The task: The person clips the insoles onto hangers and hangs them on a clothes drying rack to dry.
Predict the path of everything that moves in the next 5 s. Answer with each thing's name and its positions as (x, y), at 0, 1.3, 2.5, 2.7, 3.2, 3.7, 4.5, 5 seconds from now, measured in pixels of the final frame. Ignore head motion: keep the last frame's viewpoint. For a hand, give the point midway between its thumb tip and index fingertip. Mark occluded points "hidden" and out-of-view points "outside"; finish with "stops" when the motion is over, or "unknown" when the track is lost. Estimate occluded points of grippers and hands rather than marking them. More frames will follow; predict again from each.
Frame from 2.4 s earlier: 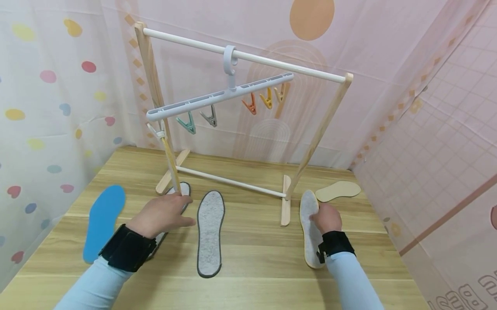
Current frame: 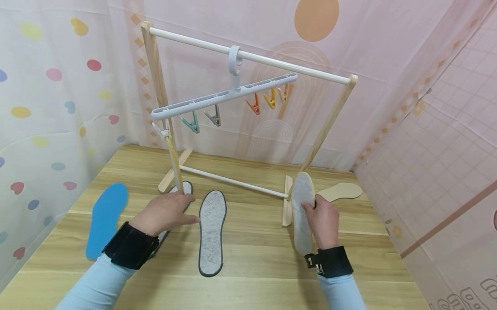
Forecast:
gray insole with yellow backing: (302, 213) (282, 208) (262, 204) (259, 203) (253, 201) (248, 199) (243, 198) (242, 197)
left hand: (186, 211) (188, 207) (189, 202) (189, 200) (188, 196) (187, 190) (185, 172) (190, 159)
right hand: (295, 205) (272, 198) (253, 196) (250, 194) (244, 192) (237, 190) (233, 188) (231, 188)

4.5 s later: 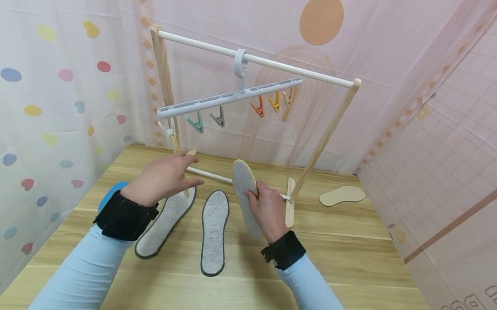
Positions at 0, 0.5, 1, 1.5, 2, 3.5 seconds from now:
gray insole with yellow backing: (245, 199) (245, 197) (246, 196) (244, 192) (242, 188) (235, 175)
left hand: (189, 172) (194, 159) (200, 143) (194, 133) (189, 130) (190, 133)
right hand: (236, 189) (234, 188) (235, 187) (234, 184) (233, 182) (227, 176)

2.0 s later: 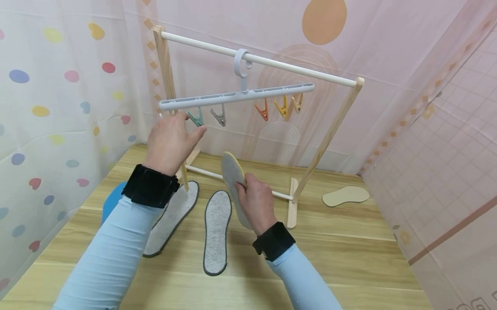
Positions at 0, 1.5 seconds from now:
gray insole with yellow backing: (235, 189) (230, 175)

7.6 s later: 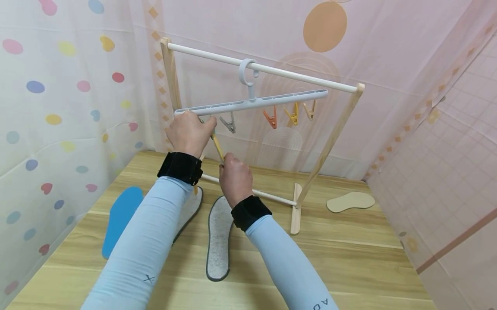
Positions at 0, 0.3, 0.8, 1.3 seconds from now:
gray insole with yellow backing: hidden (221, 155) (214, 162) (214, 162)

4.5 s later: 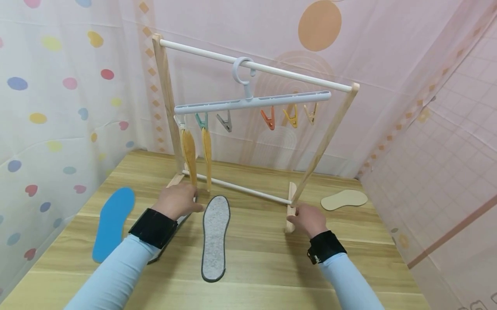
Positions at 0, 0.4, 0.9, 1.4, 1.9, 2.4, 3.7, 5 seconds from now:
left hand: (189, 206) (187, 208) (187, 209) (186, 212) (186, 213) stops
right hand: (281, 220) (297, 219) (310, 216) (317, 214) (318, 212) (317, 208) (322, 210) (331, 212)

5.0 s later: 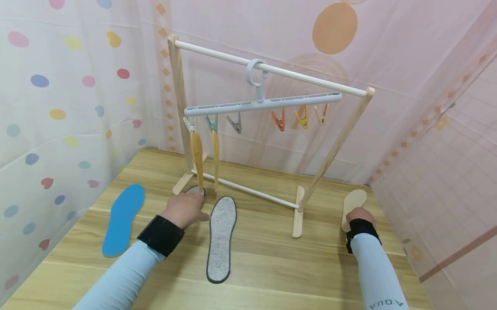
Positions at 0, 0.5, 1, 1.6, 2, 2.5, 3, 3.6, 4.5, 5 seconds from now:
beige insole: (353, 209) (350, 207) (349, 204) (346, 198) (344, 191) (343, 187) (343, 184) (347, 184) (355, 183) (347, 182)
right hand: (339, 218) (341, 217) (338, 216) (334, 214) (330, 208) (327, 202) (324, 201) (325, 202) (326, 206) (317, 207)

